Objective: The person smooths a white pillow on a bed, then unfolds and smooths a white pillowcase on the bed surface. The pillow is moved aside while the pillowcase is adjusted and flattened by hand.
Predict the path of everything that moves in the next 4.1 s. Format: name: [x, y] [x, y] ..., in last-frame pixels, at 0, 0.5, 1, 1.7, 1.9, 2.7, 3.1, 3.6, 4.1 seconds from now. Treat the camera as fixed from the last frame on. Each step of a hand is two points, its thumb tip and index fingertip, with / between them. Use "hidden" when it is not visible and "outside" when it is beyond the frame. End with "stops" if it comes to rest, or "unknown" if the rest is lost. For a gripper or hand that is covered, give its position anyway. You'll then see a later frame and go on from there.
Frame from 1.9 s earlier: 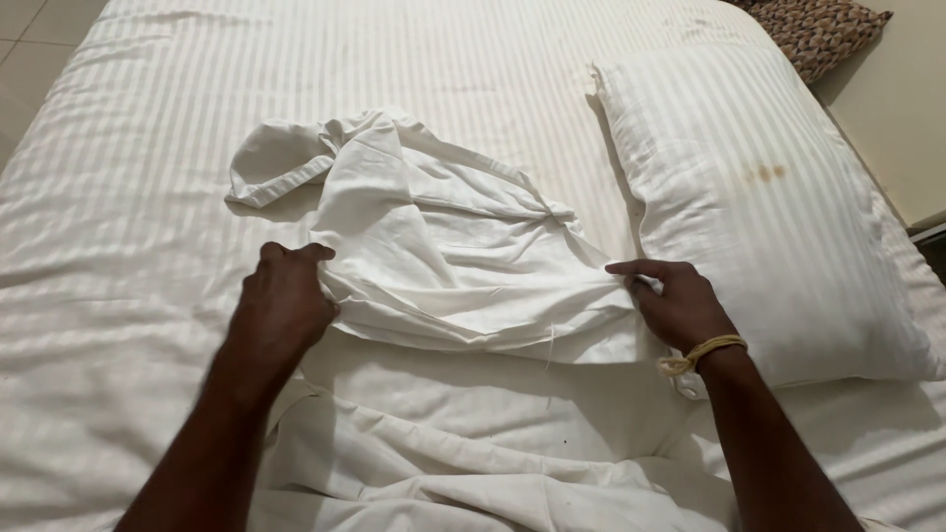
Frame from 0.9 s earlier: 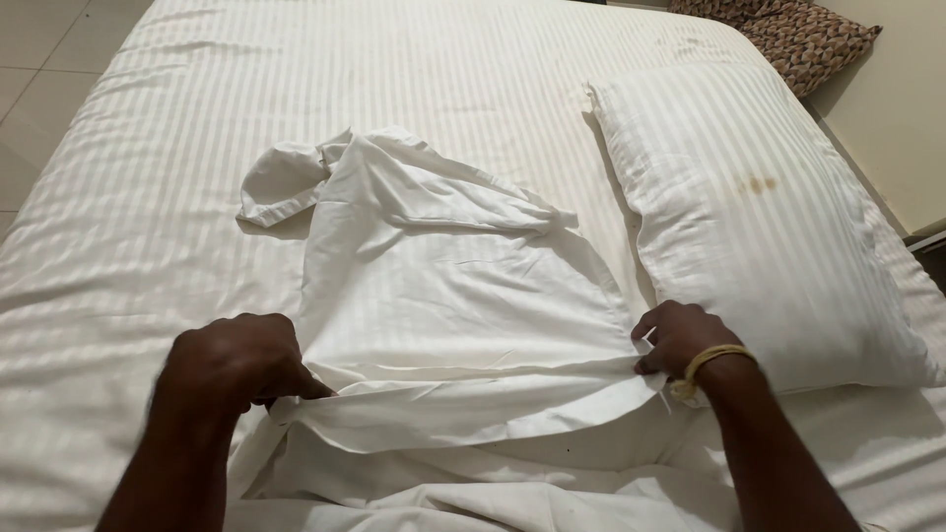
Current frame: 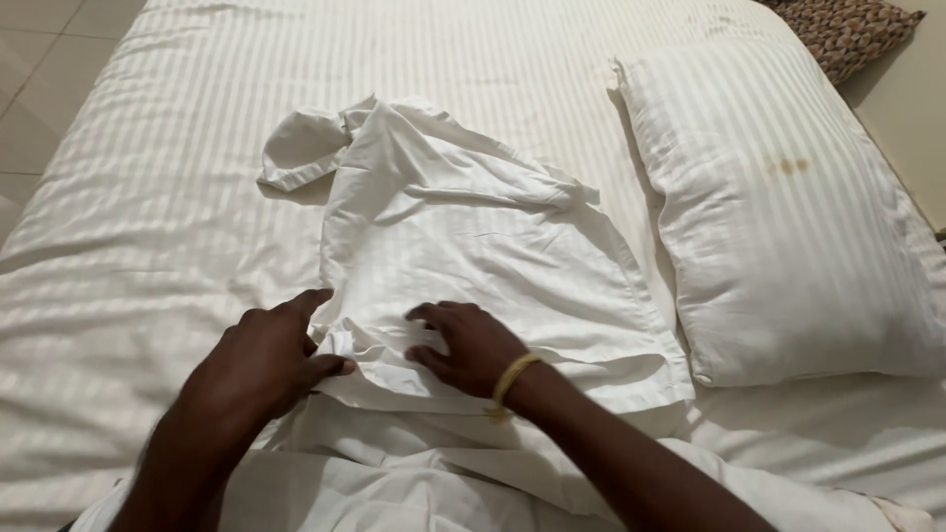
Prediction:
left hand: [349, 374]/[322, 297] [333, 431]/[309, 304] [356, 381]/[307, 302] [327, 424]/[312, 328] [345, 390]/[311, 315] [331, 382]/[323, 314] [340, 394]/[322, 315] [365, 333]/[333, 324] [334, 373]/[309, 328]
right hand: [410, 353]/[413, 321] [398, 313]/[398, 304] [405, 366]/[407, 350] [405, 381]/[394, 353] [398, 396]/[392, 339] [563, 412]/[542, 338] [645, 379]/[639, 301] [642, 329]/[634, 319] [667, 336]/[660, 323]

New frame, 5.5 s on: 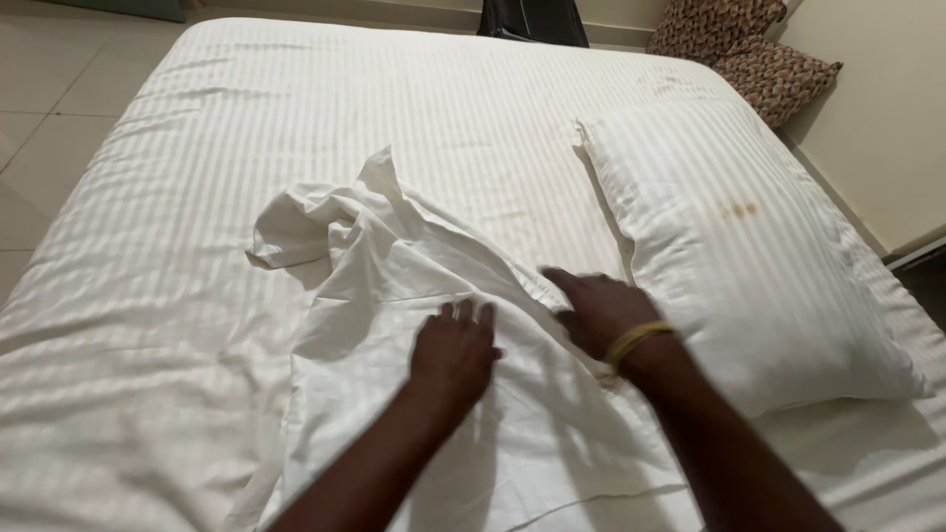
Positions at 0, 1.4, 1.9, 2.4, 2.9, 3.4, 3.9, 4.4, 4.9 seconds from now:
white pillowcase: [443, 347] [449, 339] [468, 338] [455, 319] [452, 306] [441, 312] [443, 309] [427, 310] [420, 310]
left hand: [489, 362]/[476, 325] [525, 375]/[500, 314] [348, 208]/[325, 216] [329, 147]/[325, 150] [337, 150]/[330, 120] [456, 186]/[451, 190] [484, 136]/[476, 136] [518, 124]/[514, 127] [537, 161]/[501, 143]
right hand: [558, 320]/[550, 270] [527, 292]/[532, 249] [544, 313]/[577, 272] [544, 315]/[576, 273] [544, 314]/[577, 271] [543, 314]/[576, 271] [543, 313]/[575, 270] [543, 310]/[574, 267] [539, 306]/[568, 262]

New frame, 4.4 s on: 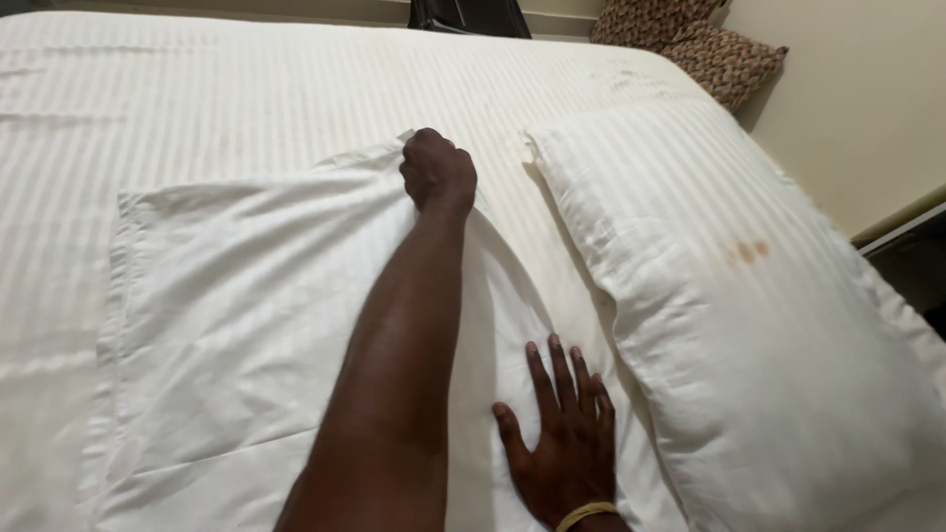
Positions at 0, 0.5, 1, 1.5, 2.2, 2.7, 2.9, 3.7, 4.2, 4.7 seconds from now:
white pillowcase: [347, 417] [337, 419] [338, 418] [331, 412] [343, 408] [361, 403] [356, 418] [354, 408] [360, 428] [365, 411]
left hand: [450, 151]/[446, 154] [478, 197]/[432, 174] [257, 199]/[220, 171] [208, 177]/[211, 167] [335, 408]/[273, 344] [436, 508]/[348, 409] outside/[366, 448] outside/[418, 461] outside/[371, 522] outside/[333, 490]
right hand: [501, 405]/[536, 342] [495, 401]/[528, 338] [497, 406]/[533, 343] [497, 404]/[530, 342] [499, 399]/[528, 340] [495, 394]/[527, 337] [418, 468]/[434, 386] outside/[420, 473] outside/[471, 487] [486, 531]/[512, 427]

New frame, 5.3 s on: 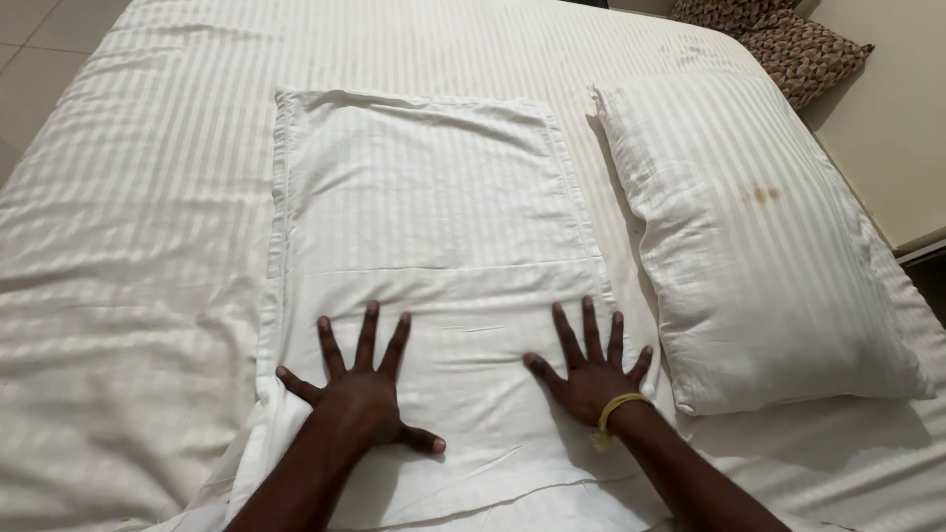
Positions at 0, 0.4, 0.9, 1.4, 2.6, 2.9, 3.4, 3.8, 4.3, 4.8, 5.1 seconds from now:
left hand: [450, 455]/[405, 315] [474, 502]/[465, 337] [477, 516]/[462, 348] [473, 450]/[414, 321] [419, 283]/[395, 236] [398, 276]/[363, 229] [399, 277]/[363, 230] [401, 275]/[367, 228] [400, 274]/[365, 226] [438, 281]/[429, 235] [391, 255]/[353, 210]
right hand: [522, 366]/[554, 307] [485, 469]/[491, 346] [498, 510]/[488, 351] [518, 395]/[544, 315] [485, 311]/[493, 262] [511, 297]/[530, 252] [435, 292]/[437, 247] [512, 268]/[525, 225] [492, 287]/[499, 239] [519, 277]/[534, 232] [520, 277]/[534, 233]

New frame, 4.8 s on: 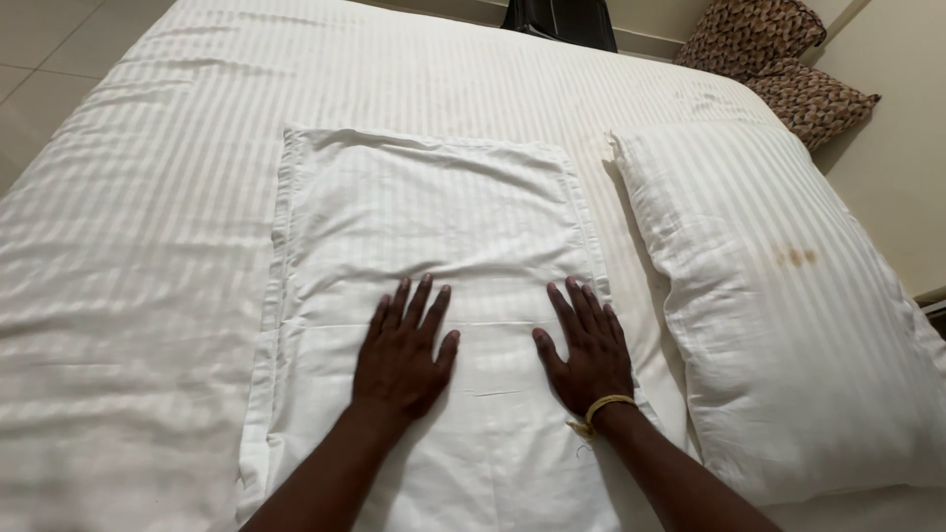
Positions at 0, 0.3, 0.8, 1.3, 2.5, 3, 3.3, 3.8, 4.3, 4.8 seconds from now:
left hand: [450, 335]/[441, 284] [400, 306]/[360, 256] [379, 279]/[337, 244] [286, 238]/[259, 255] [439, 270]/[396, 224] [439, 270]/[399, 222] [440, 268]/[398, 222] [422, 270]/[409, 238] [427, 271]/[413, 237] [443, 277]/[442, 225]
right hand: [538, 331]/[554, 283] [539, 332]/[555, 283] [536, 333]/[552, 284] [534, 335]/[550, 285] [532, 332]/[549, 281] [494, 300]/[501, 256] [546, 289]/[565, 247] [460, 281]/[462, 240] [498, 264]/[516, 226] [480, 276]/[489, 229]

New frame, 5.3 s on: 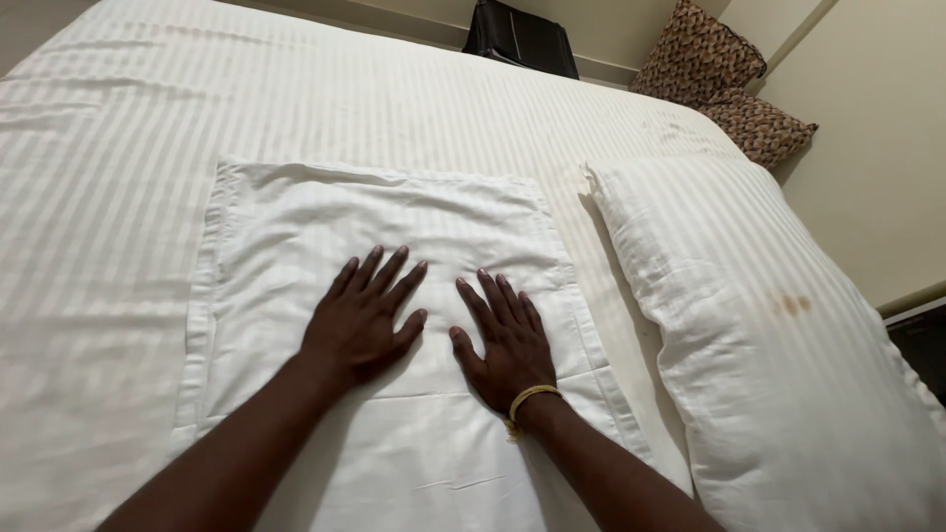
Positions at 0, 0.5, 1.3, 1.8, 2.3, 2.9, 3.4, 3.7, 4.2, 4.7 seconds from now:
left hand: [417, 311]/[412, 257] [371, 283]/[349, 228] [435, 313]/[415, 255] [306, 256]/[266, 207] [405, 271]/[384, 224] [440, 290]/[423, 235] [392, 217]/[363, 176] [362, 203]/[323, 160] [383, 258]/[328, 209] [380, 256]/[331, 206]
right hand: [456, 332]/[462, 278] [457, 332]/[463, 278] [457, 332]/[464, 278] [460, 330]/[466, 277] [461, 328]/[467, 277] [461, 328]/[465, 277] [461, 326]/[467, 276] [464, 325]/[468, 274] [456, 317]/[461, 269] [425, 270]/[428, 228]

